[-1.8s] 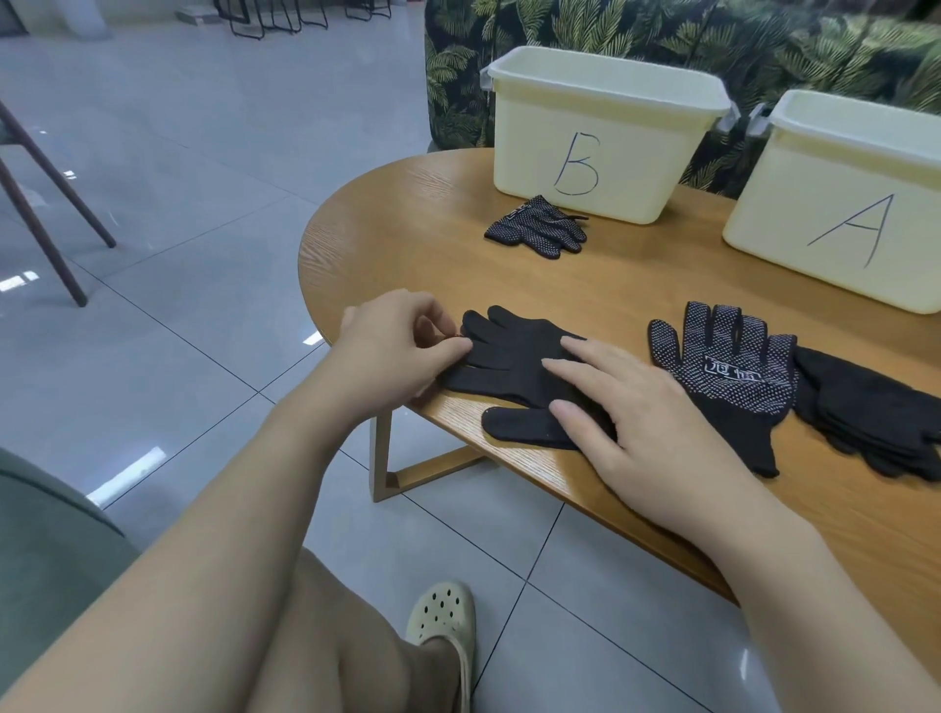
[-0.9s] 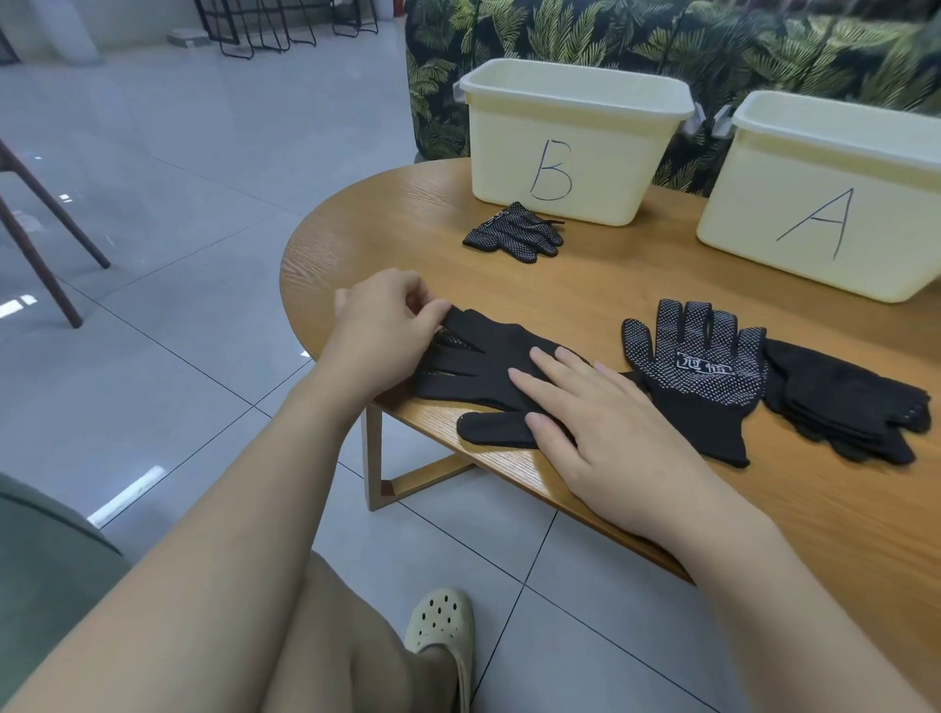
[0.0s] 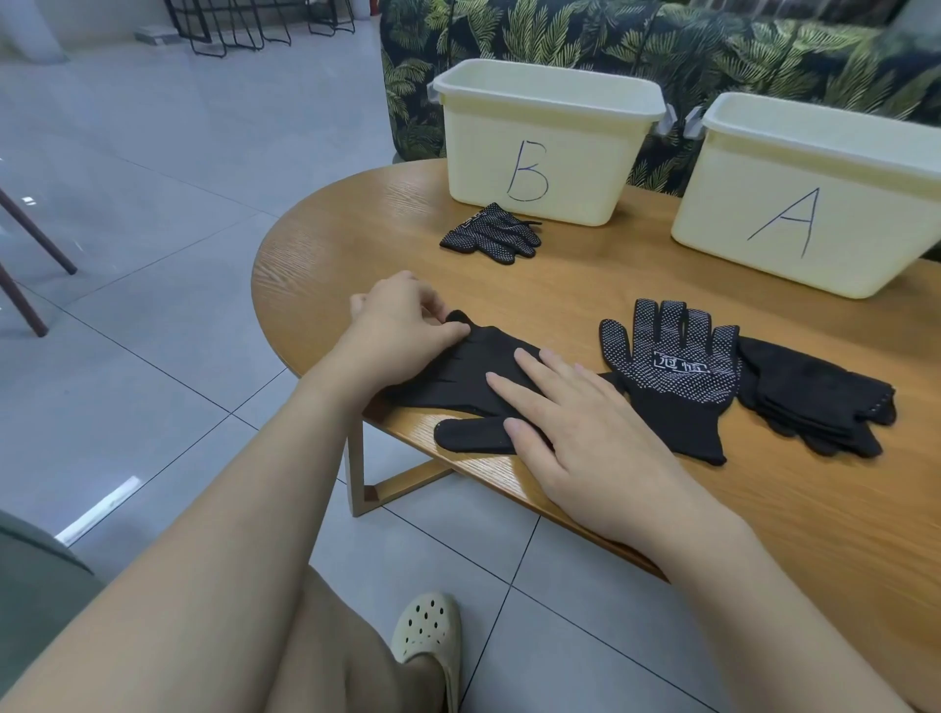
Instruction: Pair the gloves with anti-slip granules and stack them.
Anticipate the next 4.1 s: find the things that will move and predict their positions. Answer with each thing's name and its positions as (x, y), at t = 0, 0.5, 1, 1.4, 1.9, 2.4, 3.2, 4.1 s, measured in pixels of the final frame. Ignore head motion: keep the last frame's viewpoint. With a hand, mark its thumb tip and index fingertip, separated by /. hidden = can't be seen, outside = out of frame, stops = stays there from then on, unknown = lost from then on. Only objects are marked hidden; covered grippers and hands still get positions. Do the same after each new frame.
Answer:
pair of black gloves: (473, 376) (472, 378) (539, 400) (510, 394) (570, 394) (560, 410) (574, 431) (572, 433)
left hand: (469, 314)/(444, 325) (435, 299)/(434, 306) (538, 406)/(546, 346) (463, 362)/(458, 314) (575, 403)/(564, 338) (555, 387)/(564, 345) (594, 378)/(607, 366) (547, 382)/(550, 376)
right hand: (515, 416)/(485, 368) (519, 416)/(491, 362) (578, 434)/(567, 367) (583, 445)/(582, 366) (613, 393)/(614, 378) (587, 397)/(619, 397) (634, 369)/(648, 330) (633, 435)/(606, 419)

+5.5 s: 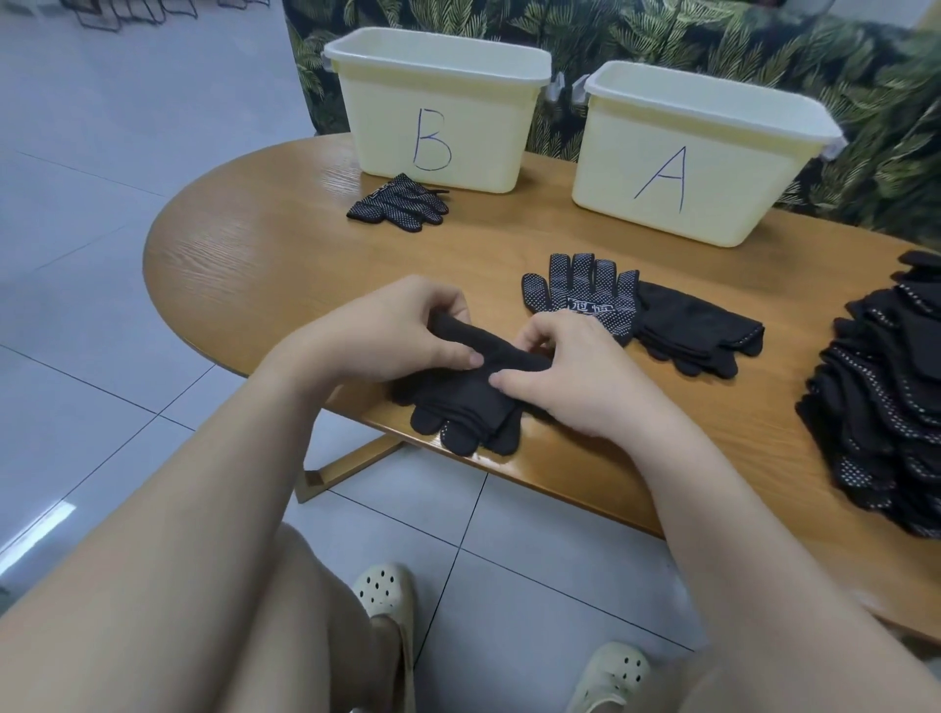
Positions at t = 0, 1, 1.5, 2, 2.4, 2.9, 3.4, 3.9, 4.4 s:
pair of black gloves: (468, 394) (682, 318) (691, 313) (683, 320) (677, 313) (684, 311) (727, 314) stops
black dotted glove with logo: (588, 294) (588, 294) (588, 294) (588, 294) (588, 294) (511, 303) (383, 273) stops
black dotted glove with logo: (398, 204) (398, 204) (398, 204) (398, 204) (398, 204) (398, 204) (398, 204) (412, 181) (550, 272)
folded pair of black gloves: (695, 328) hidden hidden hidden hidden (655, 322) (697, 339) stops
left hand: (484, 359)/(461, 342) (681, 284)/(670, 281) (687, 276)/(675, 274) (682, 301)/(659, 271) (680, 317)/(682, 281) (508, 322)/(496, 272) (400, 284)/(395, 255) (362, 234)/(359, 212) (551, 289)/(535, 278)
right hand: (489, 373)/(514, 364) (740, 300)/(720, 291) (743, 315)/(732, 324) (724, 333)/(733, 327) (700, 320)/(728, 273) (686, 327)/(690, 289) (409, 235)/(410, 209) (424, 173)/(423, 178) (568, 277)/(543, 276)

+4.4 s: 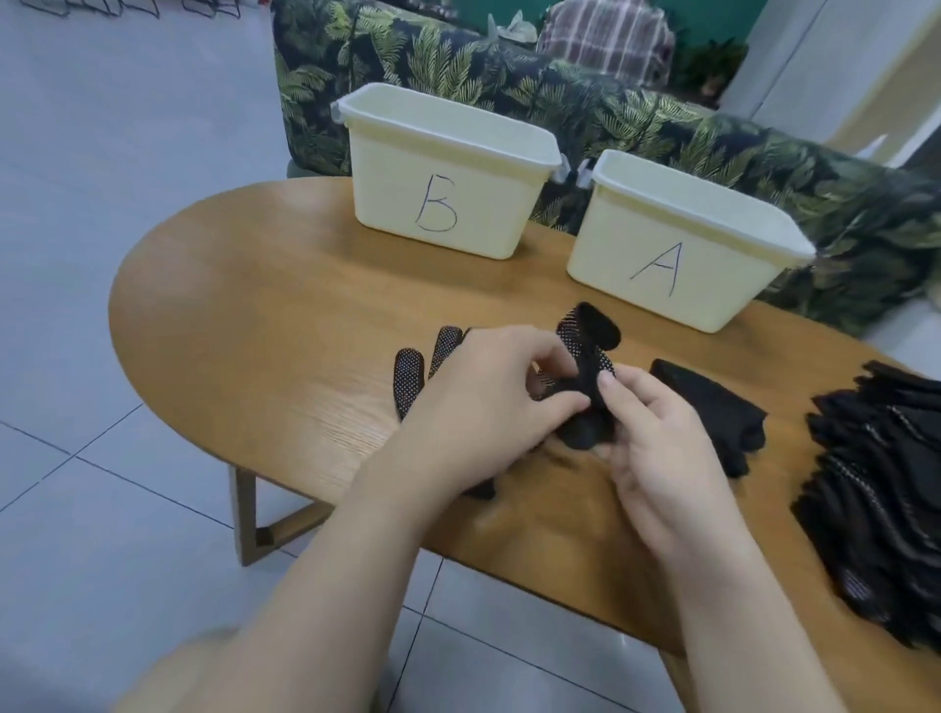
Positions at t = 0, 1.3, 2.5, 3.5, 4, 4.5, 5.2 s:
black dotted glove with logo: (419, 379) (419, 379) (419, 379) (419, 379) (419, 379) (419, 379) (545, 461)
black dotted glove with logo: (585, 375) (598, 446) (509, 242) (445, 414) (461, 382) (463, 410) (571, 453)
left hand: (591, 396)/(573, 382) (540, 347)/(575, 363) (492, 187)/(486, 201) (406, 502)/(413, 465) (421, 470)/(427, 416) (386, 451)/(404, 416) (486, 397)/(484, 420)
right hand: (599, 379)/(571, 373) (654, 407)/(636, 397) (544, 225)/(535, 223) (482, 474)/(463, 456) (522, 392)/(492, 381) (486, 494)/(464, 470) (603, 463)/(603, 458)

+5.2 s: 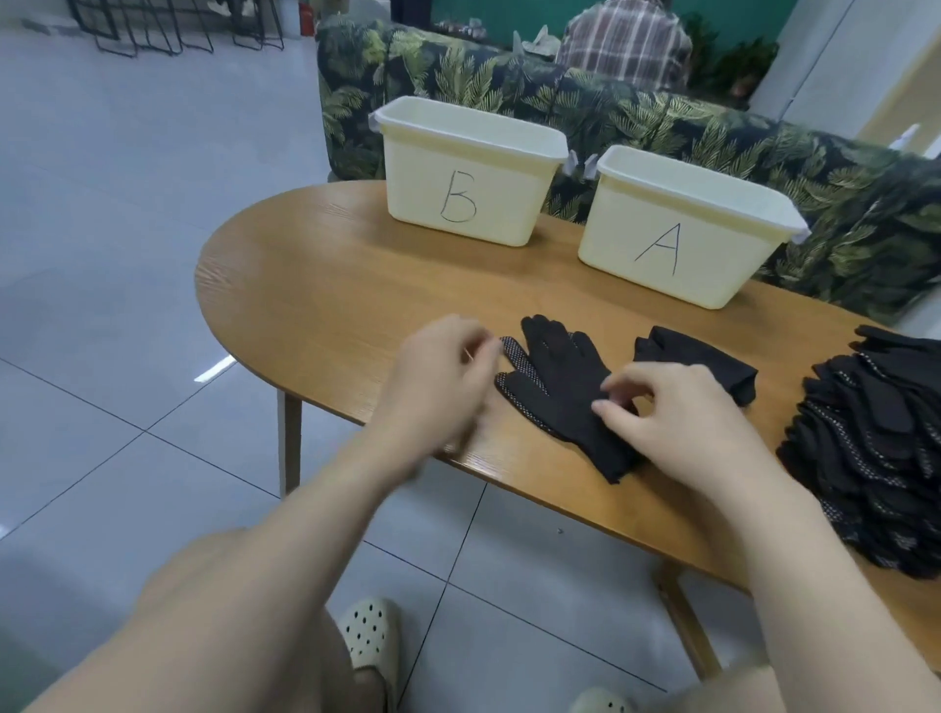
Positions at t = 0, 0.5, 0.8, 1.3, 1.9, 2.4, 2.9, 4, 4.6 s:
black dotted glove with logo: (537, 379) (528, 415) (520, 423) (522, 432) (522, 435) (519, 434) (519, 433) (516, 440) (528, 448)
black dotted glove with logo: (566, 390) (571, 390) (575, 394) (573, 395) (562, 390) (560, 391) (558, 392) (554, 396) (577, 407)
left hand: (493, 340)/(492, 361) (528, 326)/(509, 345) (502, 333)/(484, 354) (512, 340)/(504, 342) (541, 352)/(526, 360) (494, 333)/(489, 348) (529, 323)/(518, 335) (515, 322)/(511, 334) (562, 329)/(549, 336)
right hand: (592, 396)/(594, 395) (601, 424)/(594, 415) (613, 428)/(600, 416) (624, 437)/(601, 419) (593, 404)/(580, 397) (594, 404)/(576, 399) (594, 404)/(577, 398) (592, 406)/(575, 400) (634, 429)/(621, 417)

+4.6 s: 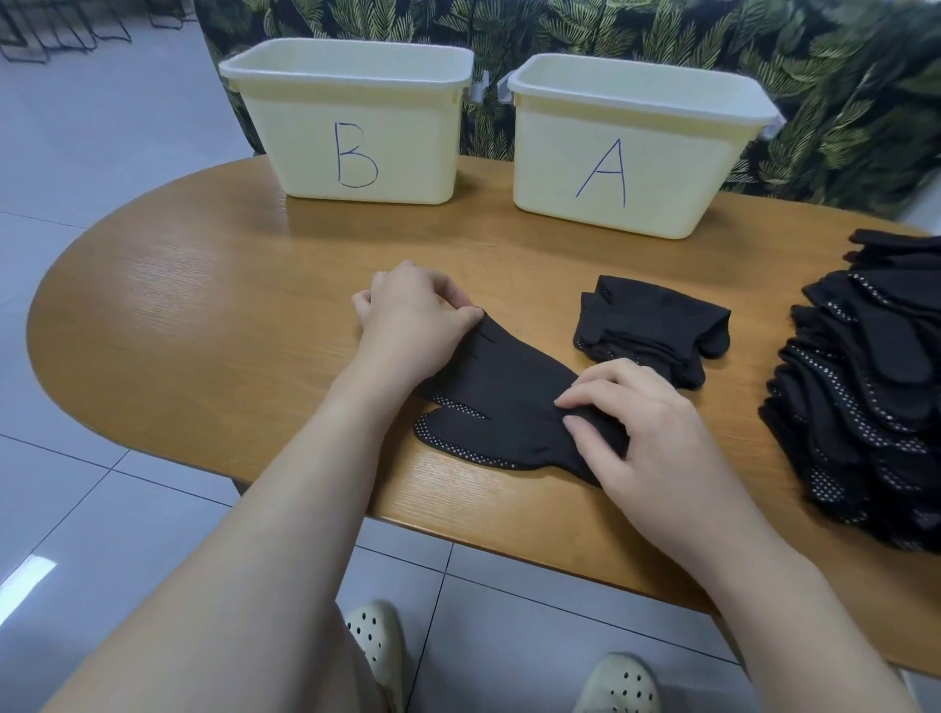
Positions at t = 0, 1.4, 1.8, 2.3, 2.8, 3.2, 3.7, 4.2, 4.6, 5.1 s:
black dotted glove with logo: (507, 397) (511, 375) (510, 375) (450, 381) (506, 424) (522, 424) (580, 421) (660, 319) (644, 301) (636, 306)
left hand: (483, 300)/(468, 312) (482, 368)/(480, 326) (442, 403)/(446, 357) (451, 413)/(436, 374) (509, 381)/(539, 347) (512, 410)/(502, 342) (562, 380)/(533, 378) (625, 269)/(619, 267) (624, 257)/(612, 262) (628, 258)/(629, 246)
right hand: (573, 418)/(557, 405) (537, 353)/(534, 356) (571, 320)/(567, 313) (458, 397)/(455, 384) (519, 416)/(517, 443) (540, 399)/(562, 377) (610, 372)/(625, 361) (691, 296)/(745, 251) (683, 275)/(744, 227) (668, 304)/(691, 264)

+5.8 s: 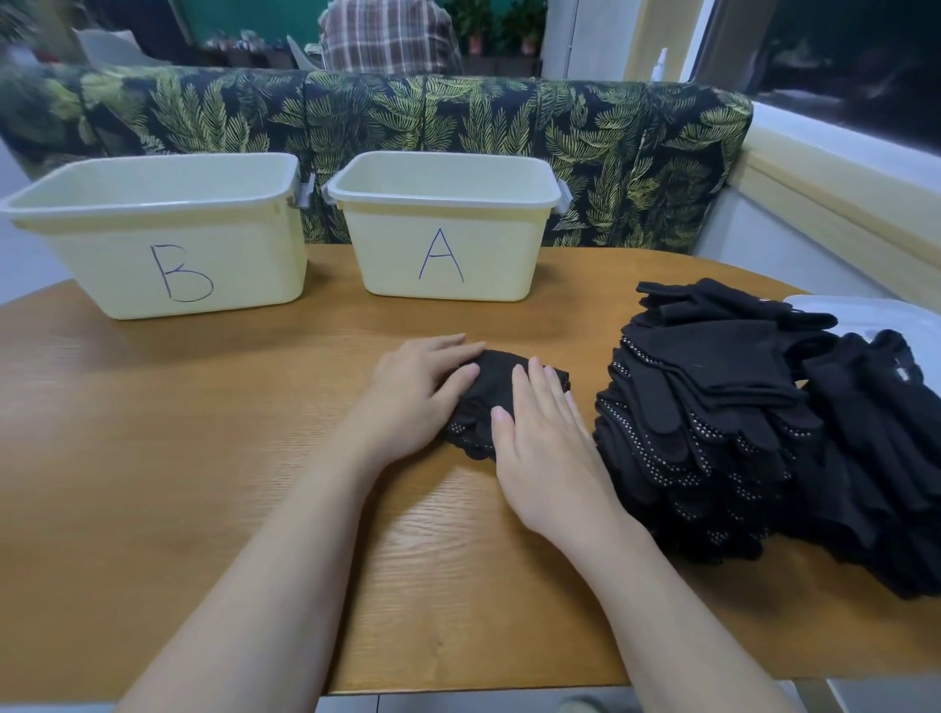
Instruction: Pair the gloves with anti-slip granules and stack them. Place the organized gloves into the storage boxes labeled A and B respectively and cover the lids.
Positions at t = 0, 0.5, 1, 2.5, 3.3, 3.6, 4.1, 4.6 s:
black dotted glove with logo: (487, 394) (457, 422) (457, 422) (503, 522) (98, 265) (120, 321) (176, 384) (241, 442)
folded pair of black gloves: (470, 438) (470, 438) hidden (489, 597) outside (10, 371) (79, 416) (192, 472)
cream storage box labeled B: (171, 235) (171, 235) (173, 221) (34, 446) stops
left hand: (474, 363)/(483, 346) (356, 322)/(350, 270) (166, 207)/(169, 214) (446, 527)/(431, 454) outside outside/(7, 226) (88, 330)/(133, 318) (187, 403)/(222, 388)
right hand: (504, 406)/(523, 360) (425, 316)/(448, 260) (271, 242)/(253, 183) (430, 490)/(493, 481) outside/(25, 130) (9, 246)/(62, 177) (108, 354)/(67, 245) (193, 357)/(157, 290)

